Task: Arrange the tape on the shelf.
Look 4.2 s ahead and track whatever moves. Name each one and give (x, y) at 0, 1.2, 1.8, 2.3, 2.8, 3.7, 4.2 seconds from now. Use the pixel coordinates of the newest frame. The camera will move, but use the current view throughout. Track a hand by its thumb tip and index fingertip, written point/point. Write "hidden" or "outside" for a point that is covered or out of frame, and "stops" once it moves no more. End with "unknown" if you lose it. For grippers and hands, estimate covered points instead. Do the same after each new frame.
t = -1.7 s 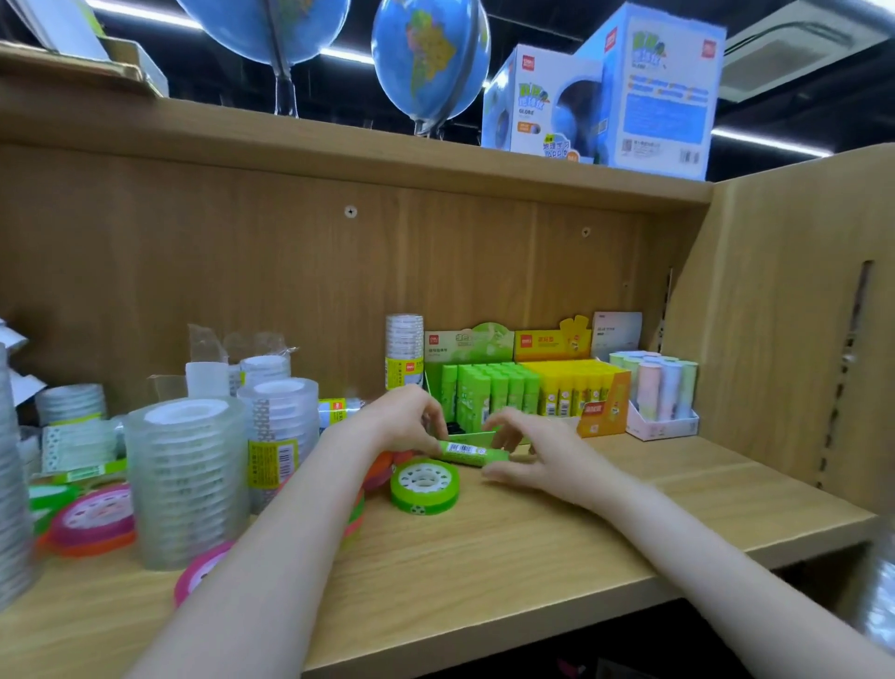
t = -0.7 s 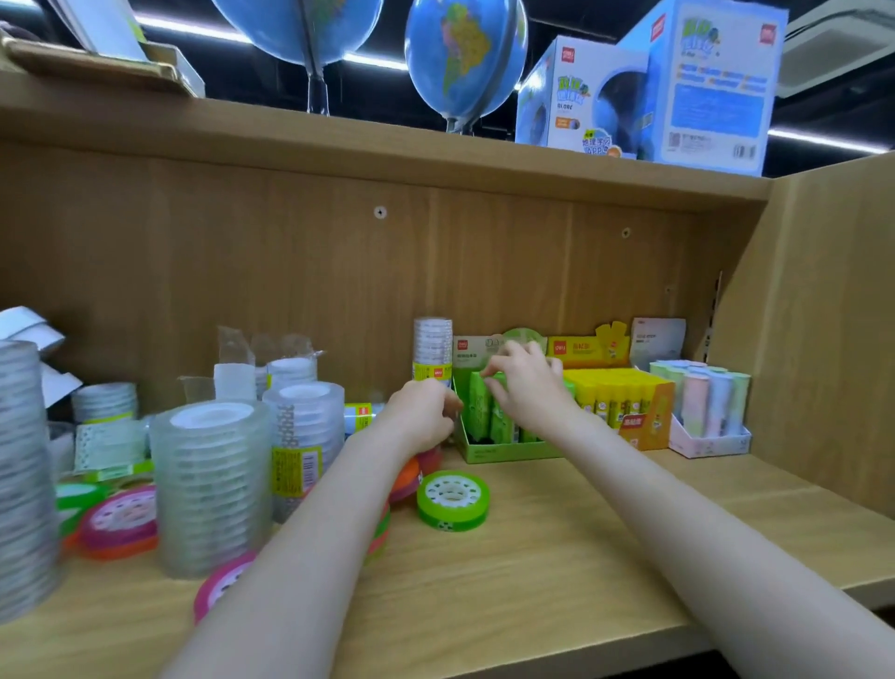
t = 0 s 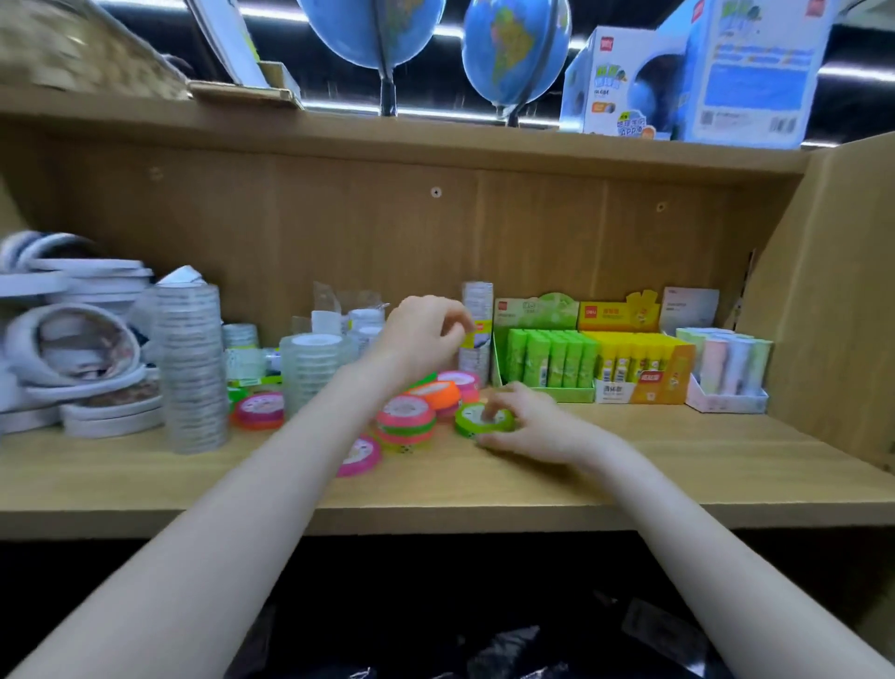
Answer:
light green tape roll: (482, 420) (450, 444) (450, 444) (450, 444) (450, 444) (458, 447) (503, 424)
orange tape roll: (436, 396) (459, 366) (476, 416) (477, 416) (477, 416) (473, 421) (516, 404)
pink tape roll: (459, 384) (459, 384) (459, 384) (460, 387) (487, 345) (475, 395) (509, 374)
pink tape roll: (357, 455) (383, 398) (401, 418) (396, 416) (396, 415) (390, 420) (390, 419)
stack of pink, green and yellow tape rolls: (406, 423) (406, 423) (395, 444) (392, 441) stops
left hand: (451, 324)/(471, 330) (398, 402)/(385, 405) (416, 443)/(411, 396) (407, 439)/(408, 395) (405, 442)/(406, 399) (408, 440)/(392, 398) (408, 440)/(392, 400)
right hand: (475, 438)/(477, 418) (460, 389)/(467, 367) (479, 449)/(485, 416) (474, 400)/(463, 391) (490, 362)/(502, 347) (459, 448)/(430, 391) (474, 404)/(468, 366)

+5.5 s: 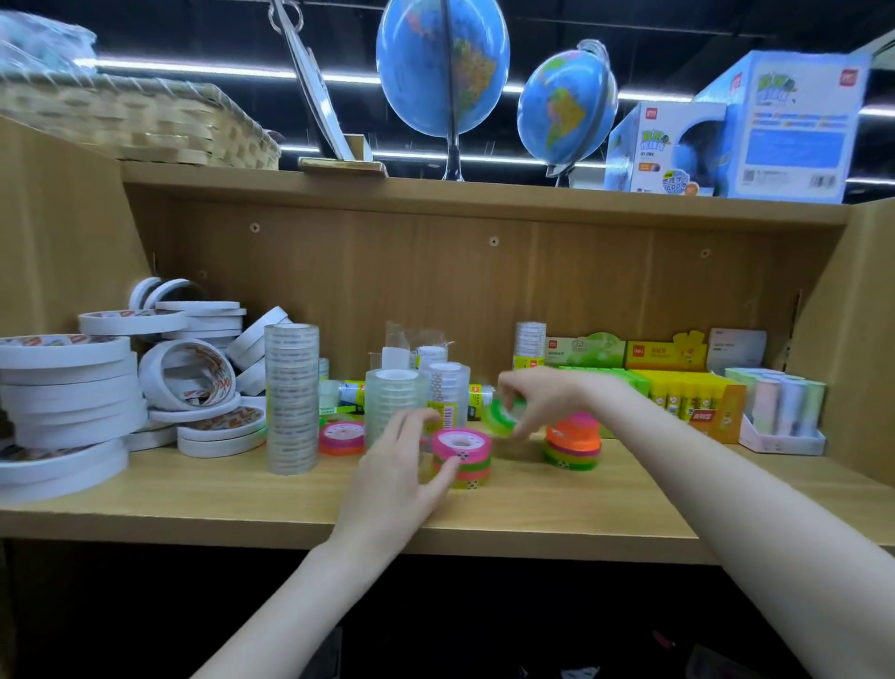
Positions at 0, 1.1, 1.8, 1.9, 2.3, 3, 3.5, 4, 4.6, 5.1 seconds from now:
green tape roll: (503, 413) (467, 429) stops
clear tape pack with blue and yellow label: (478, 398) (479, 399) (518, 377) (519, 382) (495, 379) stops
narrow clear tape pack with torn wrapper: (431, 358) (431, 358) (431, 358) (431, 358) (431, 358) (450, 348) (516, 390) (465, 368) stops
tall stack of clear tape: (292, 398) (292, 398) (292, 398) (292, 398) (292, 398) (292, 398) (292, 398) (292, 398) (295, 395) (434, 255)
left hand: (460, 455)/(443, 411) (430, 384)/(439, 374) (430, 385)/(438, 377) (434, 379)/(440, 373) (421, 348)/(422, 331) (431, 383)/(399, 346) (435, 384)/(421, 365) (421, 400)/(359, 336) (325, 382)/(272, 310) (460, 238)/(416, 173)
right hand: (511, 438)/(506, 409) (490, 403)/(477, 378) (508, 349)/(515, 319) (507, 357)/(509, 324) (492, 355)/(482, 327) (460, 342)/(453, 338) (515, 365)/(516, 356) (471, 354)/(467, 339) (479, 334)/(462, 326) (439, 283)/(454, 183)

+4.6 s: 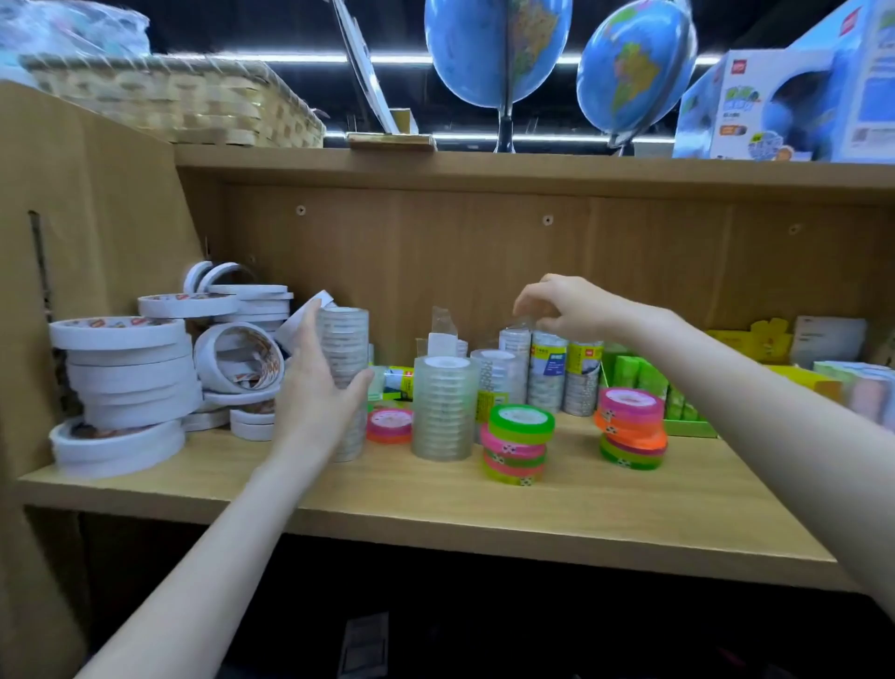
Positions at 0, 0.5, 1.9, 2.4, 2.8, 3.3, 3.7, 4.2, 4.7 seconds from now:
tall stack of clear tape: (343, 381) (490, 234) (610, 375) (593, 374) (548, 365) (547, 364) (547, 362) (616, 355) (607, 373)
left hand: (373, 369)/(320, 294) (520, 214)/(472, 143) (588, 325)/(584, 316) (554, 319)/(554, 309) (435, 322)/(443, 321) (372, 416)/(382, 397) (398, 369)/(417, 352) (525, 325)/(538, 304) (596, 324)/(576, 315)
right hand: (533, 320)/(514, 312) (497, 264)/(513, 153) (604, 361)/(606, 312) (587, 363)/(585, 311) (540, 362)/(534, 312) (490, 351)/(491, 335) (535, 332)/(529, 302) (612, 336)/(629, 317) (604, 348)/(623, 317)

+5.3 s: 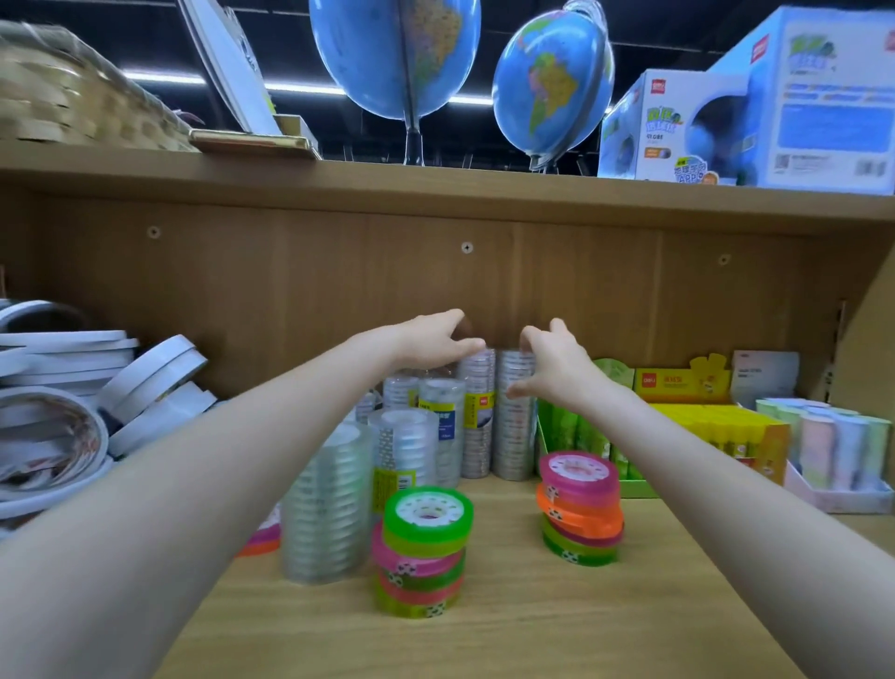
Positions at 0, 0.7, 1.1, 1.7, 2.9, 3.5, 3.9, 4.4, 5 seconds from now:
light green tape roll: (579, 546) (579, 546) (579, 546) (579, 546) (532, 517) (487, 499) (483, 497) stops
orange tape roll: (580, 517) (580, 517) (580, 517) (580, 517) (534, 490) (487, 474) stops
pink tape roll: (579, 477) (579, 477) (579, 477) hidden (537, 459) (489, 443) stops
pink tape roll: (418, 557) (418, 557) (418, 557) (418, 557) (415, 560) (404, 538) (430, 531) (551, 505) (539, 517)
stack of pink, green and yellow tape rolls: (418, 591) (418, 591) (418, 591) (418, 591) (415, 593) (405, 570) (435, 557) (551, 532) (535, 549)
green tape roll: (428, 519) (428, 519) (428, 519) (428, 519) (426, 526) (413, 508) (437, 503) (558, 483) (543, 501)
clear tape pack with blue and yellow label: (441, 430) (434, 427) (423, 396) stops
wide stack of clear tape: (329, 504) (329, 504) (329, 504) (329, 498) (352, 453) stops
wide clear tape pack with yellow label: (404, 456) (404, 456) (404, 456) (411, 455) (420, 445) stops
green and orange tape rolls: (170, 530) (170, 530) (170, 530) (170, 530) (170, 530) (170, 530) (170, 530) (170, 530) (134, 559)
left hand: (485, 341)/(463, 337) (439, 394)/(430, 379) (446, 360)/(436, 346) (317, 501)/(329, 442) (446, 607)/(449, 490) (428, 572)/(407, 455) (441, 564)/(422, 458) (344, 488)/(359, 458) (169, 591)/(179, 543)
right hand: (500, 394)/(521, 352) (490, 392)/(473, 346) (496, 372)/(481, 329) (402, 448)/(399, 416) (528, 524)/(519, 431) (488, 509)/(481, 415) (426, 522)/(420, 467) (525, 501)/(542, 444) (234, 563)/(245, 518)

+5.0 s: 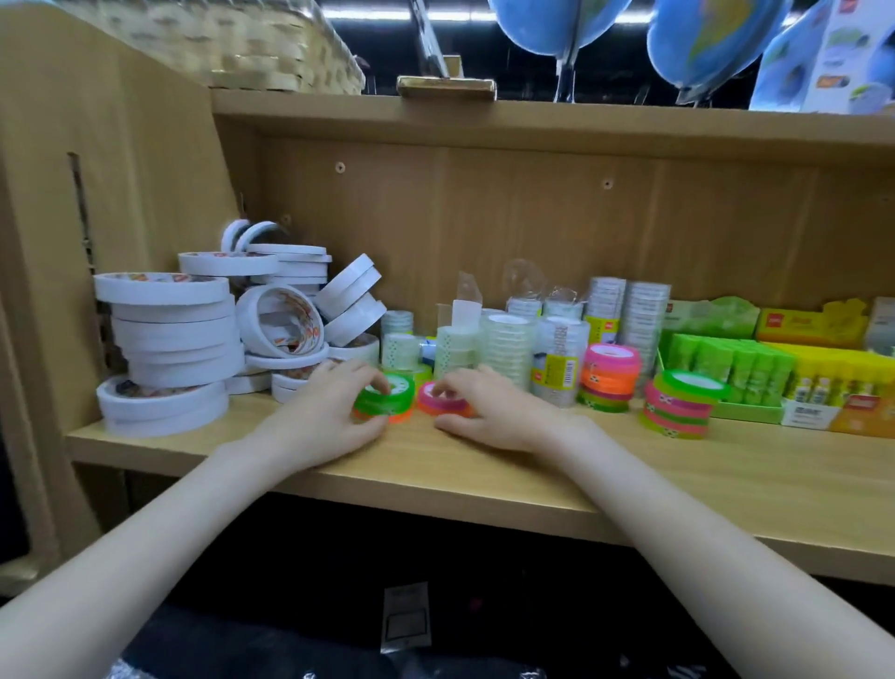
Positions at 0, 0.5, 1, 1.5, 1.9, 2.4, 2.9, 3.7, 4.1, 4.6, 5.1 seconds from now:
pink tape roll: (678, 402) (678, 402) (678, 402) (670, 402) (671, 400) (662, 399) (653, 397) stops
stack of pink, green and yellow tape rolls: (675, 421) (675, 421) (675, 421) (674, 418) (672, 417) (656, 415) (641, 414) stops
green tape roll: (689, 386) (689, 386) (689, 386) (678, 387) (676, 386) (668, 386) (660, 385) stops
pink and orange tape rolls: (442, 400) (570, 430) (674, 370) (664, 371) (658, 370) (677, 371) stops
green and orange tape rolls: (383, 398) (474, 419) (568, 387) (618, 359) (638, 337) (616, 334) stops
lime yellow tape roll: hidden hidden (405, 377) (405, 377) (405, 377) (405, 377) (406, 376) (421, 411) (533, 420) (540, 425) (540, 425)
short dotted pack of small clear tape: (400, 351) (400, 351) (400, 351) (400, 351) (400, 351) (400, 351) (401, 351) (409, 376) (402, 389) (406, 405) (406, 405)
short clear tape pack with yellow and blue label: (427, 351) (427, 351) (427, 351) (427, 351) (427, 351) (427, 351) (427, 351) (427, 351) (427, 351) (426, 352) (439, 308)
left hand: (403, 422)/(400, 396) (494, 437)/(471, 412) (576, 406)/(554, 384) (624, 383)/(605, 362) (646, 346)/(615, 330) (486, 365)/(495, 346) (364, 379)/(368, 389) (414, 383)/(413, 355) (410, 376)/(408, 350) (430, 335)/(445, 310) (447, 326)/(433, 305)
right hand: (432, 416)/(430, 391) (552, 451)/(579, 434) (657, 410)/(659, 356) (656, 383)/(649, 351) (648, 407)/(657, 346) (602, 361)/(602, 335) (426, 341)/(405, 323) (407, 416)/(409, 352) (498, 382)/(498, 351) (460, 359)/(459, 336) (460, 357)/(462, 338)

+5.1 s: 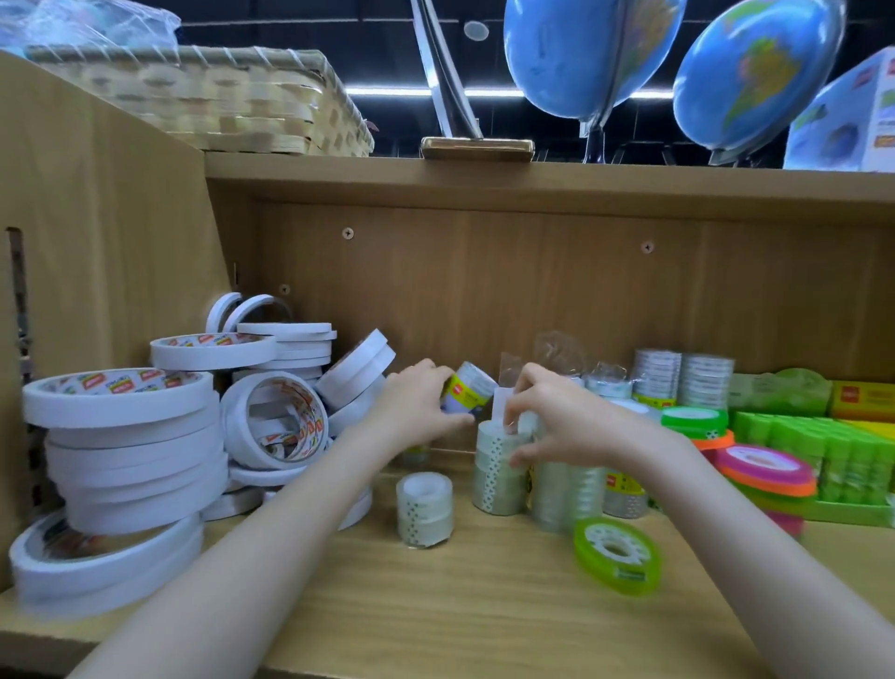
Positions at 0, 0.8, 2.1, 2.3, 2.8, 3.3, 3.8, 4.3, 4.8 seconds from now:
stack of pink, green and yellow tape rolls: (770, 550) (770, 550) (770, 550) (770, 550) (770, 550) (770, 550) (770, 550) (770, 550) (789, 551)
green tape roll: (766, 496) (766, 496) (766, 496) (766, 496) hidden hidden hidden hidden (786, 502)
wide stack of clear tape: (566, 483) (566, 483) (554, 461) (539, 449) (531, 448) (535, 448) (530, 447) (535, 449) (539, 438)
wide clear tape pack with yellow label: (625, 476) (625, 476) (625, 476) (625, 476) (616, 461) (607, 460) (597, 452) (603, 453) hidden
green and orange tape rolls: (695, 426) (695, 426) (695, 426) (695, 426) (695, 426) (695, 426) (695, 426) (694, 429) (711, 434)
dotted clear tape pack with white tab: (501, 466) (485, 431) stops
short clear tape pack with yellow and blue label: (466, 391) (443, 435) (450, 420) stops
left hand: (476, 412)/(457, 385) (443, 427)/(424, 397) (467, 442)/(470, 418) (479, 443)/(483, 420) (517, 472)/(500, 433) (546, 450)/(513, 382) (546, 445)/(505, 392) (556, 450)/(515, 373) (661, 444)/(674, 392)
right hand: (501, 457)/(500, 431) (483, 415)/(481, 371) (556, 477)/(557, 390) (535, 463)/(550, 394) (621, 465)/(612, 398) (600, 477)/(584, 390) (586, 468)/(576, 386) (658, 461)/(654, 386) (740, 500)/(762, 446)

